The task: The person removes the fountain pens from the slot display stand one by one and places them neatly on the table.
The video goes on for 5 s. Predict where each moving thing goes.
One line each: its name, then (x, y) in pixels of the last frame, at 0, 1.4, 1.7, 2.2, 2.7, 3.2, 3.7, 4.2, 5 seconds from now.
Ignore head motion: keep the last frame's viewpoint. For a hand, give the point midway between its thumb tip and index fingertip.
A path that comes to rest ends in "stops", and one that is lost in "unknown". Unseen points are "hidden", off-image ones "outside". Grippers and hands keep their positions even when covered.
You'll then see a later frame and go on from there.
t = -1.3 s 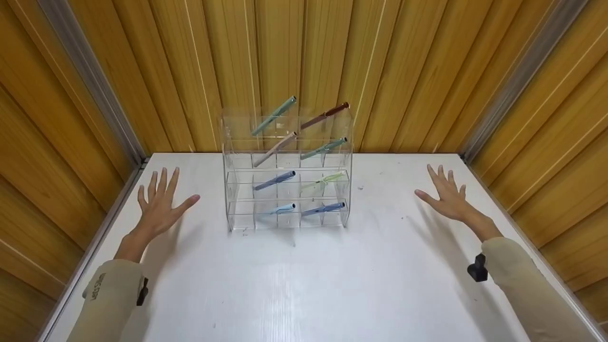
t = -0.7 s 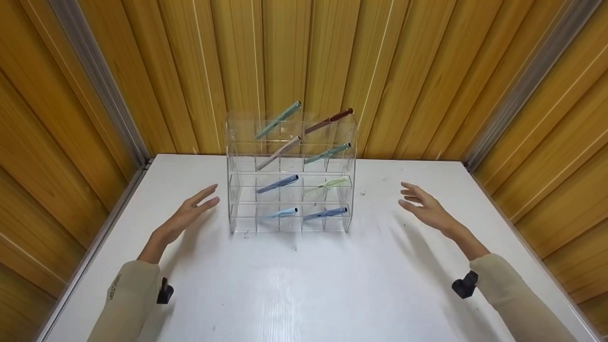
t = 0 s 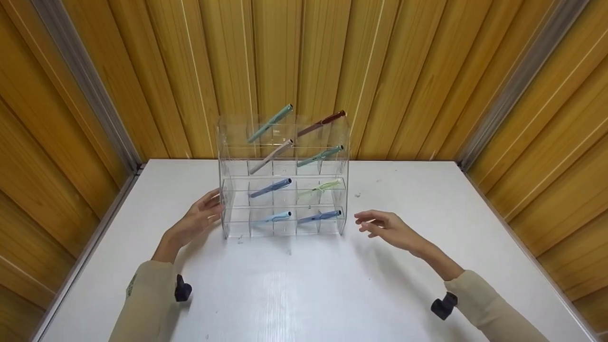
slate blue fountain pen: (320, 217) (320, 217) (320, 217) (323, 215) (335, 208) (349, 205) (366, 215) (375, 217) (375, 228)
right hand: (363, 225) (337, 218) (333, 216) (337, 214) (351, 202) (366, 192) (375, 194) (381, 197) (377, 209)

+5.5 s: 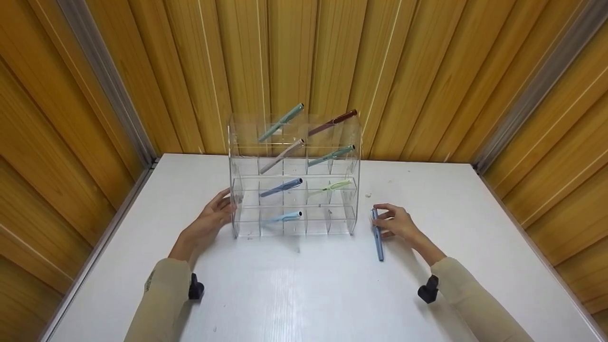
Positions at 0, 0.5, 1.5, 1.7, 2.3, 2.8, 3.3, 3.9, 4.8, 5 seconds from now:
right hand: (379, 217) (377, 219) (379, 217) (382, 215) (375, 219) (351, 224) (334, 223) (306, 221) (289, 220) (290, 220)

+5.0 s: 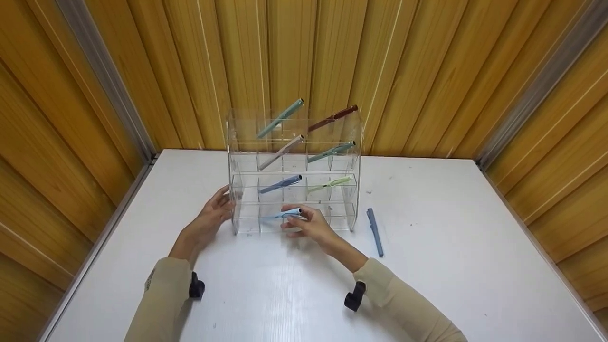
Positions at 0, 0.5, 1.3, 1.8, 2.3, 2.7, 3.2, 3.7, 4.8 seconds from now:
light blue fountain pen: (284, 215) (288, 212) (317, 212) (338, 215) (360, 213) (376, 214) (391, 218) (395, 220) (392, 231)
right hand: (290, 217) (294, 214) (328, 199) (343, 198) (364, 196) (379, 198) (392, 204) (397, 206) (393, 218)

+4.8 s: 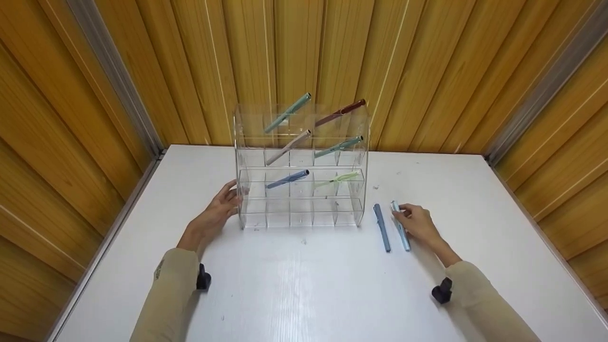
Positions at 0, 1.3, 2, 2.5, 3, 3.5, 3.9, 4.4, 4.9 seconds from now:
pale green fountain pen: (337, 180) (337, 180) (337, 180) (337, 180) (337, 180) (339, 179) (339, 178) (343, 177) (355, 174)
right hand: (400, 214) (402, 210) (387, 201) (374, 193) (366, 184) (358, 178) (351, 178) (356, 176) (374, 169)

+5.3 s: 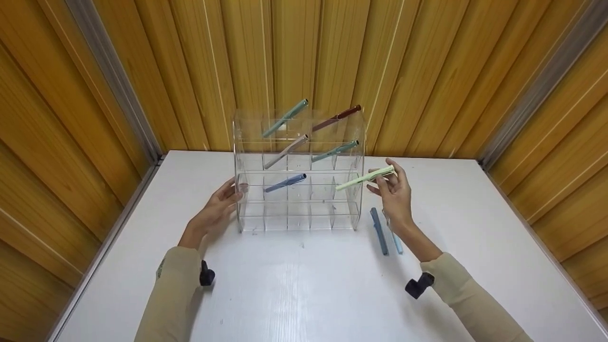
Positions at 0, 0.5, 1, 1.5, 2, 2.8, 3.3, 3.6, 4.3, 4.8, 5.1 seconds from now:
pale green fountain pen: (366, 178) (384, 191) (397, 200) (405, 205) (413, 209) (410, 230) stops
right hand: (387, 171) (404, 179) (412, 185) (420, 189) (425, 195) (409, 216) (408, 221) (409, 219) (408, 218) (416, 213) (417, 209)

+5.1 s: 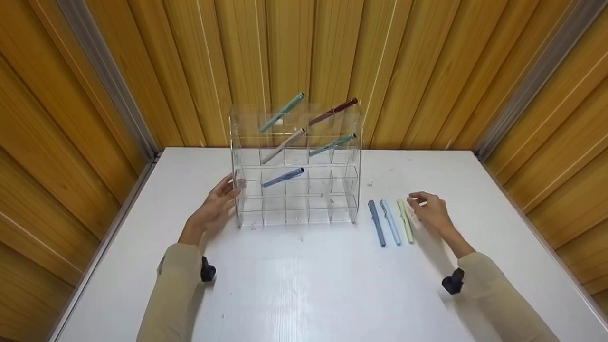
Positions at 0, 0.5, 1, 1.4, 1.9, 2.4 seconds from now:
right hand: (414, 201) (397, 201) (375, 199) (355, 187) (331, 174) (304, 172)

